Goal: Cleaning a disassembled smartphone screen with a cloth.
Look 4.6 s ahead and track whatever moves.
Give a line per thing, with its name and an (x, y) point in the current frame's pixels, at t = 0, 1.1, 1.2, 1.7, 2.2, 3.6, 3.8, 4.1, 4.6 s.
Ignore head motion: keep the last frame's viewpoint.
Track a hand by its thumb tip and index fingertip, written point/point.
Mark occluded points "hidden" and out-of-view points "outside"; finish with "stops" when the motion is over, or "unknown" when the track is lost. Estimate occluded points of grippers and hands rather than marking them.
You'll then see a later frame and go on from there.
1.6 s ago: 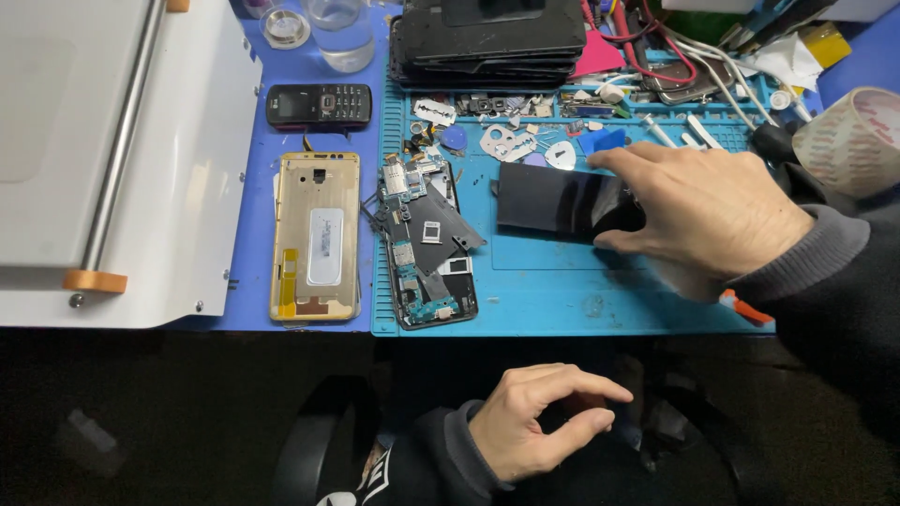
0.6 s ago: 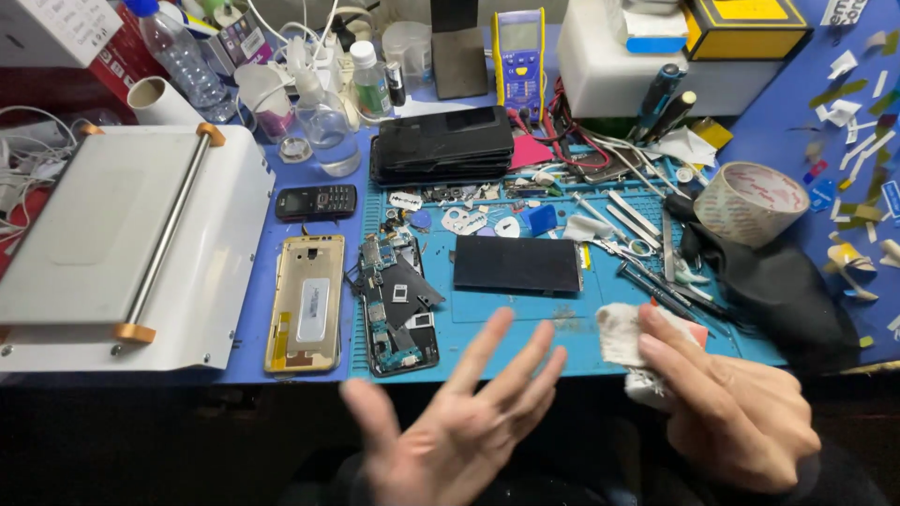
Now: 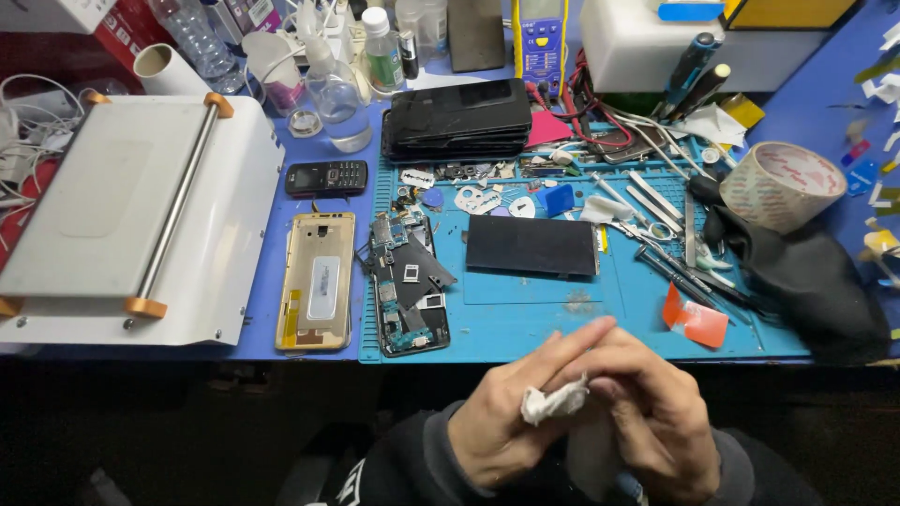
white cleaning cloth: (565, 408) (605, 393) (625, 416) (613, 389) (605, 382) (640, 394) (670, 389) (744, 366) (572, 365)
left hand: (581, 418)/(601, 328) (456, 334)/(520, 251) (513, 341)/(556, 271) (563, 337)/(571, 334) (575, 334)/(570, 281) (595, 421)/(591, 380) (632, 485)/(628, 384) (467, 386)/(477, 255) (593, 287)/(523, 190)
right hand: (591, 388)/(575, 374) (641, 342)/(615, 359) (653, 328)/(625, 350) (642, 350)/(633, 355) (631, 369)/(622, 356) (576, 503)/(598, 428) (642, 483)/(651, 431) (735, 391)/(744, 348) (572, 385)/(562, 368)

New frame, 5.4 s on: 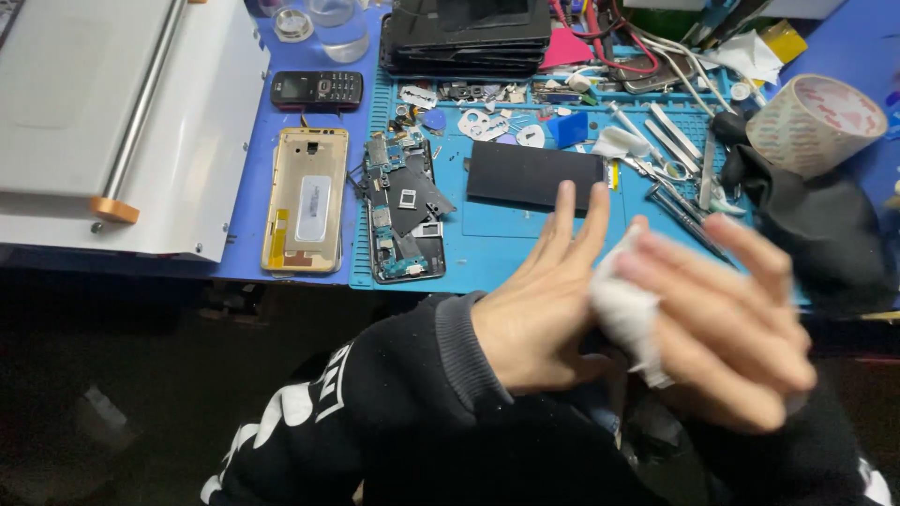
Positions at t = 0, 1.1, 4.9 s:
white cleaning cloth: (627, 302) (664, 341) hidden
left hand: (615, 357)/(642, 230) (587, 354)/(634, 332) (755, 264)/(797, 285)
right hand: (630, 330)/(638, 307) (679, 326)/(706, 326) (757, 287)/(882, 213)

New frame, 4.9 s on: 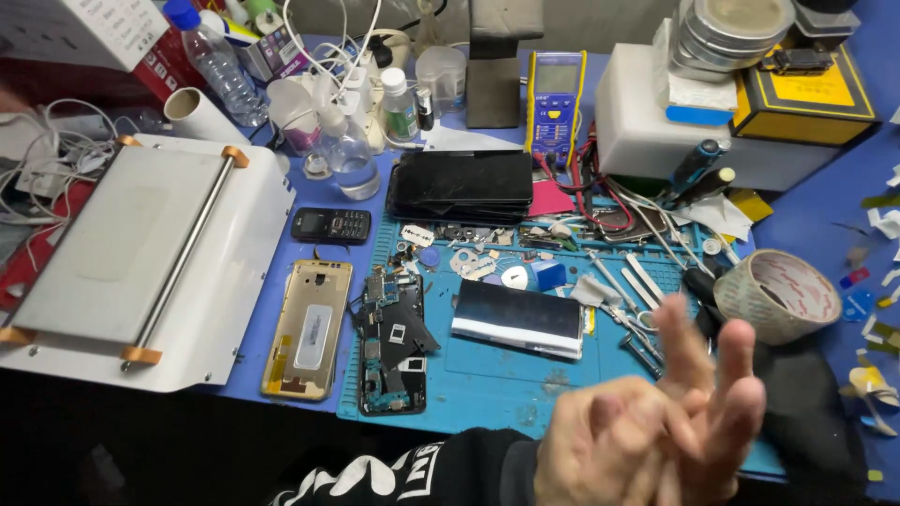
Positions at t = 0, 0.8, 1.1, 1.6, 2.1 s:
left hand: (653, 426)/(692, 452) (425, 475)/(451, 475) outside/(517, 469) outside/(566, 401) outside/(556, 366)
right hand: (654, 451)/(735, 406) (574, 449)/(566, 411) outside/(437, 427) outside/(528, 404) outside/(517, 324)

